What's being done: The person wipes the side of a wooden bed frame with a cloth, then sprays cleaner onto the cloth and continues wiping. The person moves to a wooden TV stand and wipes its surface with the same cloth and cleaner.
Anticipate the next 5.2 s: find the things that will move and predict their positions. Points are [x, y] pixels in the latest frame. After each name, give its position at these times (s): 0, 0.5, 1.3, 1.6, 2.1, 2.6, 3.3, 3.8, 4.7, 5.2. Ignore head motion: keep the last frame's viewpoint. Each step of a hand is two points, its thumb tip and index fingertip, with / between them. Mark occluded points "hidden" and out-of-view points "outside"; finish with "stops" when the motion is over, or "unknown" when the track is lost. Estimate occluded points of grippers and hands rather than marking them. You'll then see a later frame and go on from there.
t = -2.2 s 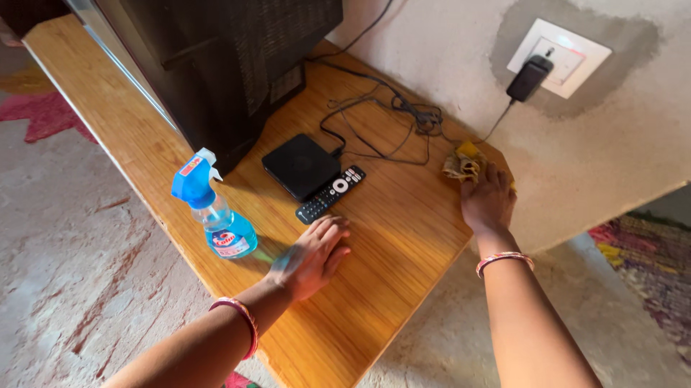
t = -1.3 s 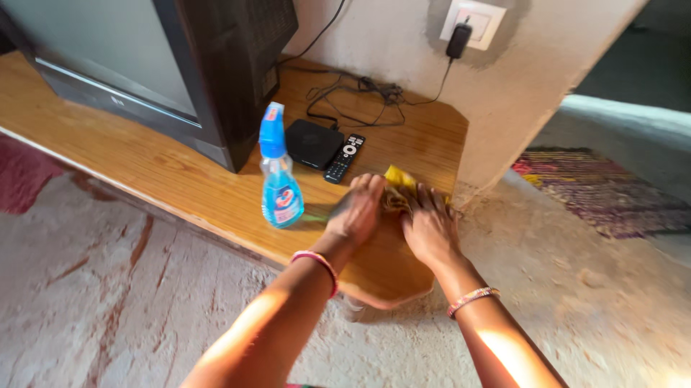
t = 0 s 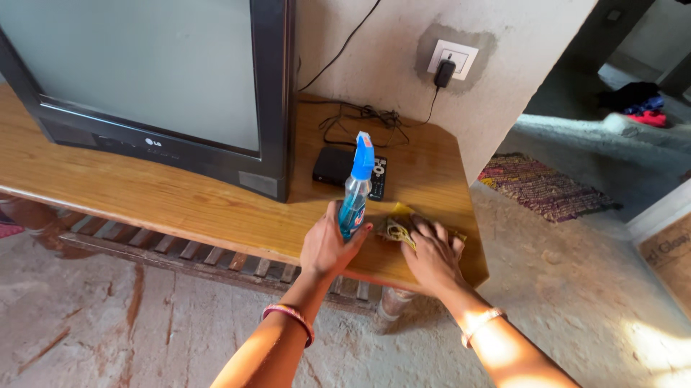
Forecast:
blue spray cleaner bottle: [356, 194] [362, 197] [355, 195] [362, 191] [370, 190] [372, 193] [379, 191] [381, 195] [358, 178] [358, 178]
yellow patterned cloth: [406, 226] [410, 205] [410, 178] [414, 186] [450, 226] [434, 240] [447, 232] [418, 239] [406, 213] [405, 216]
left hand: [370, 224]/[346, 210] [373, 225]/[350, 213] [367, 221]/[344, 211] [374, 220]/[350, 209] [378, 223]/[354, 214] [381, 226]/[356, 216] [382, 224]/[359, 214] [383, 231]/[359, 217] [455, 247]/[445, 212] [436, 246]/[435, 222]
right hand: [404, 245]/[410, 232] [401, 227]/[407, 220] [410, 186]/[418, 185] [417, 202]/[422, 196] [450, 243]/[461, 233] [435, 261]/[440, 256] [448, 247]/[455, 246] [410, 254]/[424, 252] [466, 226]/[477, 210] [461, 225]/[472, 210]

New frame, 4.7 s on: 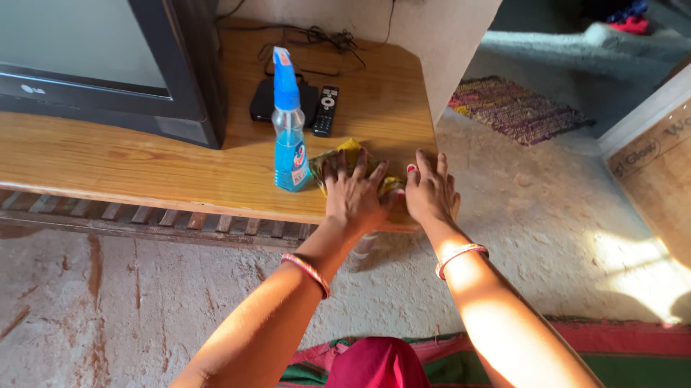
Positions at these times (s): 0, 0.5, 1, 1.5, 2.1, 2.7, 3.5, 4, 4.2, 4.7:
blue spray cleaner bottle: [289, 131] [289, 131] [289, 131] [289, 131] [291, 118] [170, 142] [178, 136] [179, 130] [177, 122] [143, 108]
yellow patterned cloth: [345, 164] [345, 167] [355, 148] [354, 179] [342, 181] [337, 179] [269, 163] [293, 179] [284, 188] [342, 178]
left hand: [400, 192]/[387, 158] [381, 195]/[378, 170] [396, 171]/[394, 149] [378, 221]/[380, 184] [301, 161]/[263, 116] [174, 169]/[147, 152] [178, 162]/[147, 155] [182, 159]/[146, 153] [183, 155]/[147, 150] [172, 147]/[134, 147]
right hand: [411, 169]/[422, 150] [406, 169]/[417, 151] [410, 173]/[421, 153] [406, 176]/[415, 158] [338, 174]/[356, 146] [323, 191]/[340, 173] [273, 187]/[276, 163] [284, 193]/[300, 167] [287, 209]/[293, 180] [336, 190]/[349, 166]

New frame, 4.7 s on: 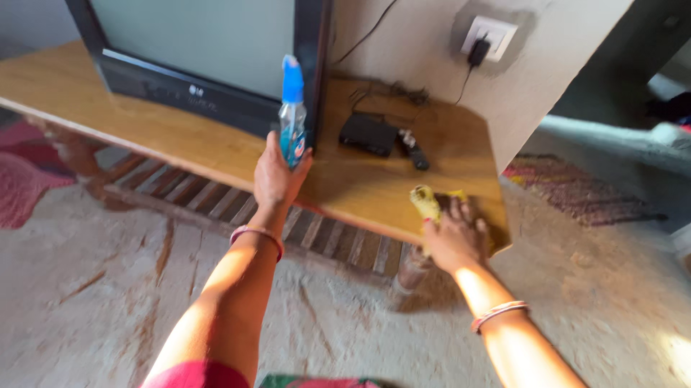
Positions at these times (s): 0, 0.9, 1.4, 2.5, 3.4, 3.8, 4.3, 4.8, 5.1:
blue spray cleaner bottle: [293, 119] [292, 166] [189, 232] [284, 208] [228, 235] [198, 247] [179, 251] [216, 261] [225, 272]
yellow patterned cloth: [437, 208] [408, 187] [415, 185] [470, 209] [292, 197] [274, 185] [231, 208] [269, 259] [269, 257]
left hand: [312, 150]/[286, 144] [330, 210]/[303, 179] [223, 279]/[199, 248] [281, 239]/[271, 218] [218, 266]/[205, 248] [192, 262]/[186, 255] [165, 256]/[151, 226] [189, 231]/[208, 232] [214, 249]/[225, 243]
right hand: [430, 217]/[446, 199] [395, 193]/[404, 186] [407, 195]/[415, 188] [463, 219]/[482, 210] [285, 213]/[300, 192] [274, 201]/[296, 183] [238, 226]/[241, 227] [289, 243]/[272, 240] [288, 240]/[268, 239]

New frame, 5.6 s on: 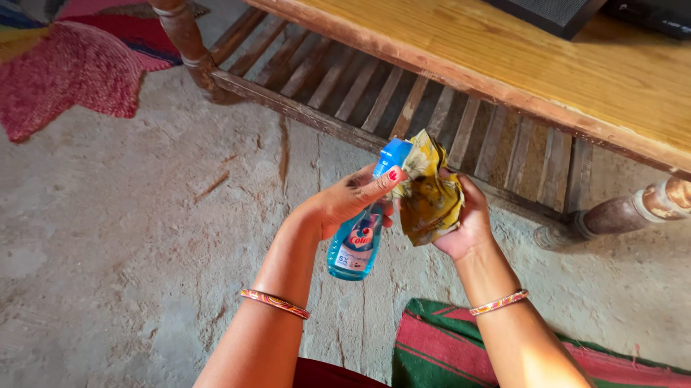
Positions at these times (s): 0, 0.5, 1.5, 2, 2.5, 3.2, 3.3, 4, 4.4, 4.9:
blue spray cleaner bottle: [365, 218] [360, 235] [291, 203] [256, 149] [295, 134] [284, 132] [282, 138] [278, 142] [260, 142] [269, 149]
yellow patterned cloth: [428, 191] [424, 196] [377, 177] [562, 15] [372, 70] [478, 120] [461, 109] [402, 103] [311, 66] [387, 90]
left hand: [399, 175]/[404, 182] [403, 194]/[401, 202] [323, 163]/[320, 152] [280, 104]/[267, 95] [314, 93]/[290, 60] [309, 100]/[289, 71] [308, 106]/[291, 77] [310, 109]/[290, 85] [296, 102]/[276, 68] [305, 105]/[284, 73]
right hand: [453, 169]/[426, 164] [448, 178]/[423, 173] [404, 162]/[374, 160] [557, 46]/[548, 42] [368, 89]/[369, 62] [471, 133]/[485, 123] [448, 130]/[458, 129] [392, 122]/[402, 102] [314, 94]/[312, 59] [390, 116]/[392, 84]

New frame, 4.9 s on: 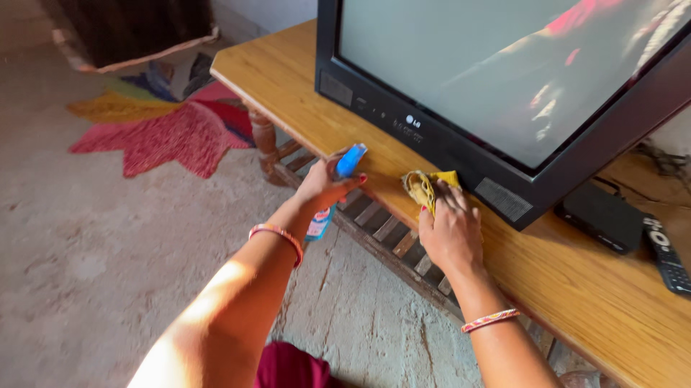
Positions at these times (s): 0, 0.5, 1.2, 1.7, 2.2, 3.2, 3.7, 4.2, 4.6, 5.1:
blue spray cleaner bottle: [329, 199] [299, 176] [274, 168] [330, 178] [374, 218] [378, 214] [357, 205] [305, 188] [301, 180] [317, 167]
yellow patterned cloth: [430, 190] [390, 173] [322, 135] [437, 190] [548, 269] [571, 276] [490, 239] [402, 182] [360, 161] [360, 139]
left hand: [366, 180]/[361, 154] [326, 150]/[324, 135] [291, 153]/[288, 129] [359, 154]/[352, 152] [411, 206]/[400, 176] [412, 206]/[399, 166] [385, 202]/[381, 167] [331, 174]/[324, 148] [327, 168]/[322, 139] [340, 160]/[337, 137]
right hand: [425, 209]/[436, 186] [376, 187]/[392, 172] [319, 149]/[328, 137] [431, 210]/[444, 188] [546, 289]/[558, 269] [544, 286]/[546, 301] [473, 252]/[483, 247] [389, 197]/[400, 184] [358, 185]/[358, 169] [351, 158]/[356, 139]

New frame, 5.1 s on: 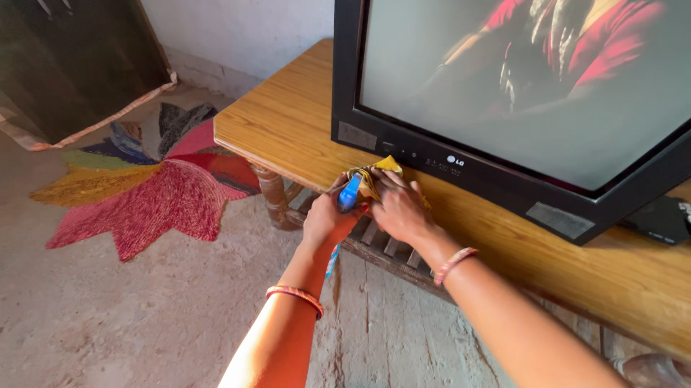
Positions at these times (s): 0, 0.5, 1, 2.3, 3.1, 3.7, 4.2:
blue spray cleaner bottle: [341, 221] [350, 215] [345, 221] [611, 271] [616, 259] [595, 226] [613, 222]
yellow patterned cloth: [378, 177] [440, 190] [532, 240] [685, 280] outside [675, 259] outside
left hand: [364, 207]/[352, 181] [375, 201]/[356, 165] [378, 198]/[364, 192] outside outside [651, 262]/[610, 215] [570, 208]/[554, 224]
right hand: [375, 201]/[373, 177] [447, 215]/[451, 189] [544, 269]/[546, 240] [688, 307]/[687, 271] outside [677, 282]/[680, 254] outside

